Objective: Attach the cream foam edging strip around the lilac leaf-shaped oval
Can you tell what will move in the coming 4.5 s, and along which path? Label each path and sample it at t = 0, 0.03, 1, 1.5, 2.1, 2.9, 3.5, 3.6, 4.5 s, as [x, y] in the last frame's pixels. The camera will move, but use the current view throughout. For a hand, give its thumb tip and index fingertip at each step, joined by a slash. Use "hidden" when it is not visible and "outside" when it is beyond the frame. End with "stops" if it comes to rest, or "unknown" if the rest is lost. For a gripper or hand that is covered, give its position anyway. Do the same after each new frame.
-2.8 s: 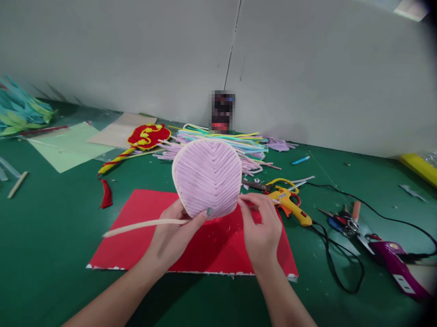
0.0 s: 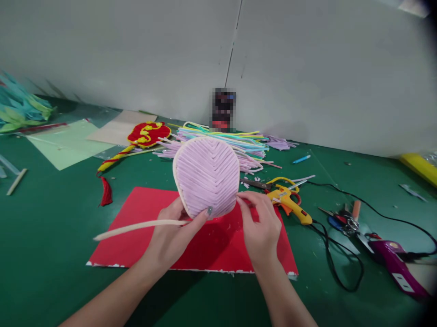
lilac leaf-shaped oval with cream edging strip: [207, 176] [207, 176] [209, 178] [208, 176] [205, 177] [210, 181] [213, 182] stops
left hand: [207, 208]/[207, 199] [207, 209]/[207, 200] [208, 210]/[207, 203] [207, 209]/[206, 203] [210, 205]/[206, 193] [213, 205]/[207, 194] [216, 207]/[210, 197] stops

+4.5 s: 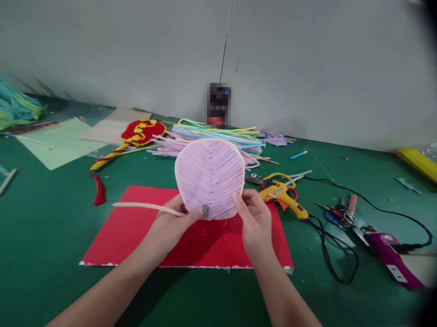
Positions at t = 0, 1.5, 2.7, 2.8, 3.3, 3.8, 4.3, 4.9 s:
lilac leaf-shaped oval with cream edging strip: [210, 179] [209, 181] [212, 183] [213, 184] [216, 191] [238, 176] [210, 179] [216, 180]
left hand: [211, 205]/[206, 196] [202, 202]/[199, 188] [209, 205]/[204, 194] [209, 206]/[204, 196] [209, 208]/[207, 197] [161, 179]/[149, 162] [191, 202]/[200, 177] [192, 198]/[195, 193]
right hand: [236, 195]/[232, 198] [233, 195]/[234, 200] [238, 194]/[241, 201] [238, 193]/[240, 199] [241, 192]/[243, 202] [258, 186]/[258, 186] [227, 208]/[225, 195] [229, 198]/[228, 188]

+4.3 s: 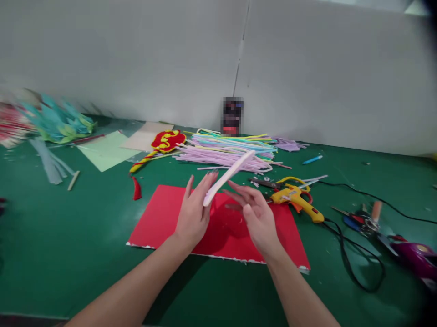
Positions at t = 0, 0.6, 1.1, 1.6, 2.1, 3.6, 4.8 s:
lilac leaf-shaped oval with cream edging strip: [229, 177] [233, 179] [235, 195] [231, 192] [231, 192] [236, 189] [230, 200]
left hand: [213, 197]/[220, 176] [214, 193]/[216, 189] [211, 188]/[214, 188] [203, 184]/[207, 193] [212, 189]/[212, 188] [206, 186]/[204, 196] [211, 199]/[213, 179]
right hand: [244, 201]/[242, 191] [245, 194]/[243, 187] [247, 195]/[244, 190] [242, 194]/[237, 192] [241, 195]/[237, 196] [248, 192]/[243, 186] [245, 194]/[240, 191]

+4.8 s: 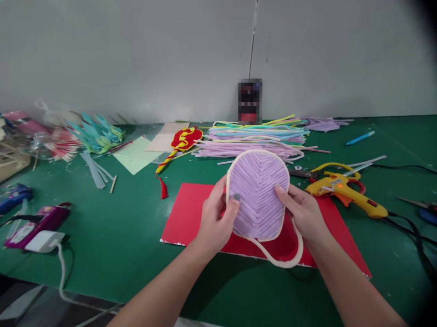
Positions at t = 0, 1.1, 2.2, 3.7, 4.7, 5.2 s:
lilac leaf-shaped oval with cream edging strip: [258, 194] [257, 195] [269, 184] [233, 203] [233, 205] [232, 198]
left hand: [236, 195]/[236, 173] [233, 194]/[234, 173] [234, 186]/[232, 199] [209, 208]/[207, 197] [261, 175]/[260, 177] [230, 231]/[232, 227]
right hand: [275, 187]/[267, 183] [273, 187]/[265, 183] [287, 183]/[282, 173] [260, 203]/[259, 203] [259, 230]/[252, 235] [252, 232]/[245, 228]

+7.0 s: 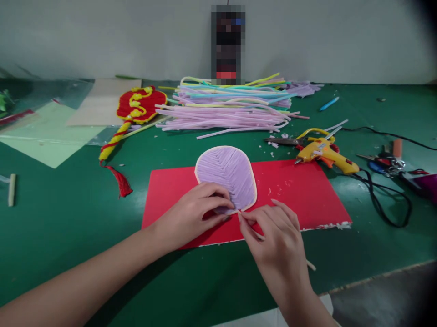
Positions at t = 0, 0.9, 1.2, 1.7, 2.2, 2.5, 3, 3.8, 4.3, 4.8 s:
lilac leaf-shaped oval with cream edging strip: [227, 177] [227, 177] [227, 178] [225, 178] [225, 175] [239, 149] [240, 143] [234, 151] [222, 158] [219, 170]
right hand: [246, 216]/[245, 224] [244, 220]/[246, 231] [243, 217]/[243, 219] [247, 210]/[248, 212] [239, 167]/[242, 164] [252, 161]/[253, 149] [248, 160]/[253, 139] [244, 162]/[247, 148] [238, 167]/[238, 151] [240, 165]/[237, 156]

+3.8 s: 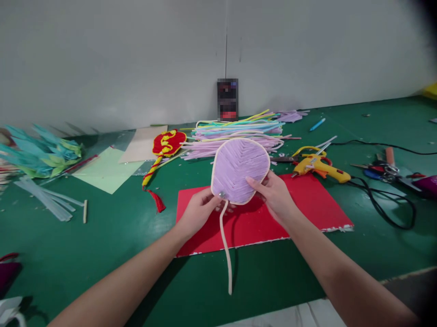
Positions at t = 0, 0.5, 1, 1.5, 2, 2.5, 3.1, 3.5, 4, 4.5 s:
lilac leaf-shaped oval with cream edging strip: [240, 171] [232, 177] [231, 185] [208, 170] [206, 174] [208, 179] [200, 176] [200, 176] [207, 177] [245, 183]
left hand: [226, 193]/[228, 201] [229, 199]/[228, 199] [231, 211]/[231, 200] [223, 191]/[221, 182] [225, 194]/[224, 195] [226, 194]/[223, 185] [220, 192]/[218, 182] [221, 193]/[218, 183] [225, 195]/[220, 184] [249, 199]/[240, 206]
right hand: [248, 178]/[250, 167] [244, 181]/[244, 171] [245, 180]/[243, 174] [235, 201]/[235, 201] [235, 200]/[233, 201] [234, 201]/[230, 201] [232, 200]/[233, 193] [240, 202]/[231, 194] [279, 182]/[274, 175] [333, 171]/[329, 170]

